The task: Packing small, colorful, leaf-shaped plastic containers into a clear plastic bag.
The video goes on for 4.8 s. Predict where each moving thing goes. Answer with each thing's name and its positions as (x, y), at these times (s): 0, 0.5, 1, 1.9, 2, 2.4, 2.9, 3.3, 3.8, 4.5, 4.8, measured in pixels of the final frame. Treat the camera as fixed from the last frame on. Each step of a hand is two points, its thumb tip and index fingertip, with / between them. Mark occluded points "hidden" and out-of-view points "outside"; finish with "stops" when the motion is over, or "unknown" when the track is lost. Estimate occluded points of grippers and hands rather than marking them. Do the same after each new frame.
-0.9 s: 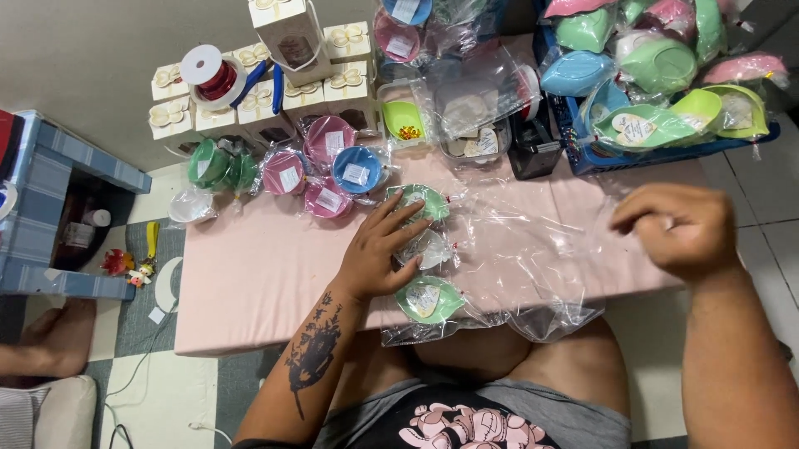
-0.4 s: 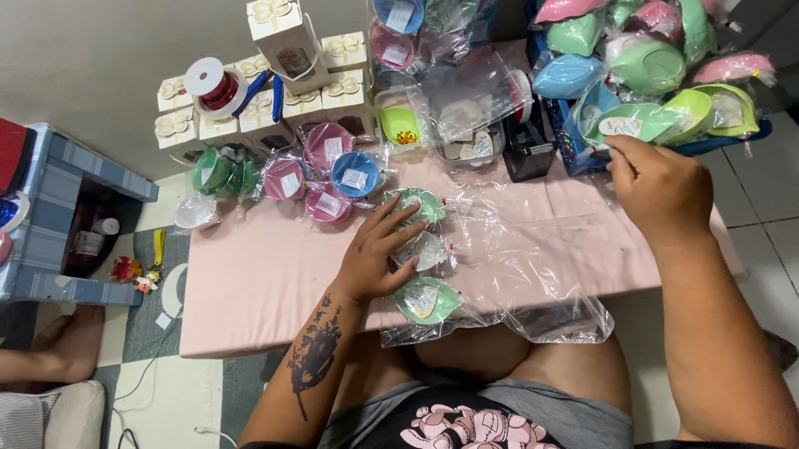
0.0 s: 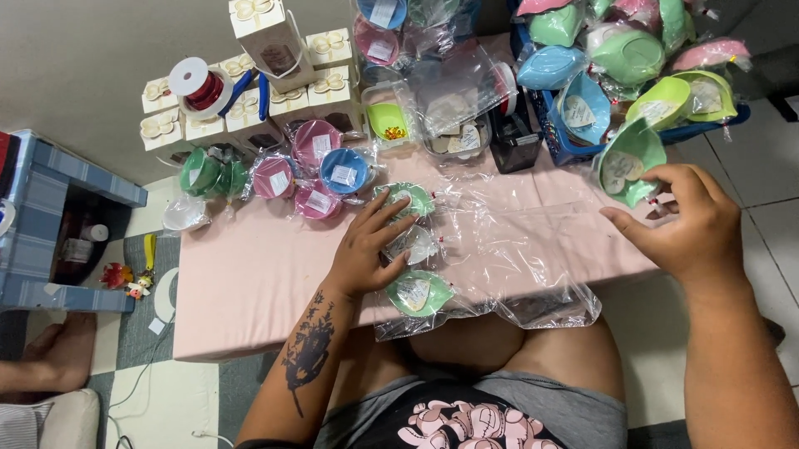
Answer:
wrapped green leaf-shaped container: (628, 163) (647, 234) (632, 264) (517, 251) (509, 248) (477, 250) (466, 275) (443, 279) (447, 276) (447, 290) (435, 279)
large clear plastic bag: (491, 256) (486, 257) (486, 258) (482, 257) (480, 256) (477, 254) stops
left hand: (408, 250)/(418, 217) (407, 251)/(417, 216) (407, 251)/(417, 217) (407, 251)/(417, 216) (408, 252)/(416, 216) (407, 251)/(418, 215) (408, 252)/(416, 215) (408, 253)/(417, 216) (452, 285)/(441, 256) (457, 252)/(464, 243) (456, 267)/(451, 223)
right hand: (605, 211)/(651, 180) (654, 273)/(672, 258) (689, 269)/(666, 264) (563, 276)/(544, 265) (549, 280)/(532, 266) (521, 270)/(504, 265) (509, 276)/(494, 279) (480, 273)/(468, 288) (478, 280)/(470, 279) (463, 275)/(456, 269) (466, 273)/(453, 269)

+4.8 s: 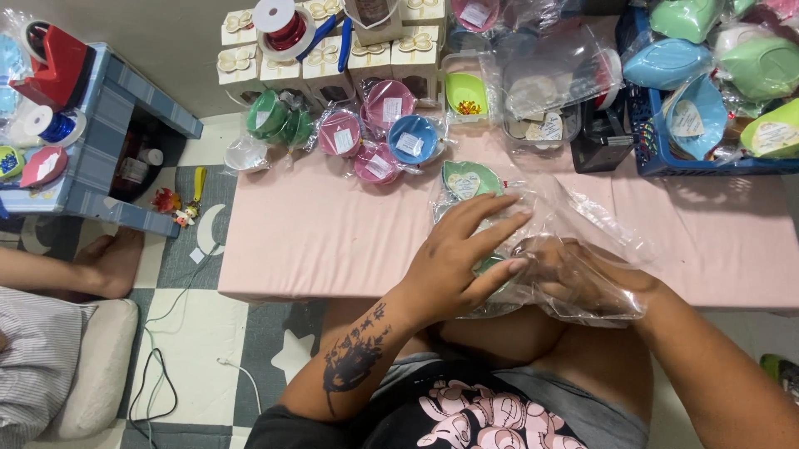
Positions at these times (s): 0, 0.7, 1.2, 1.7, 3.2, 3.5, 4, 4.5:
wrapped green leaf-shaped container: (491, 268) (463, 281) (459, 278) (460, 279) (457, 270) (450, 275) stops
left hand: (525, 262)/(529, 215) (455, 321)/(440, 266) (451, 313)/(450, 266) (461, 311)/(467, 273) (474, 327)/(465, 269) (419, 288)/(398, 262) (429, 302)/(427, 268) (443, 283)/(440, 242)
right hand: (522, 268)/(507, 261) (508, 294)/(483, 283) (509, 288)/(474, 271) (500, 280)/(476, 277) (487, 303)/(468, 293) (487, 304)/(458, 308) (492, 303)/(460, 304) (494, 305)/(461, 296)

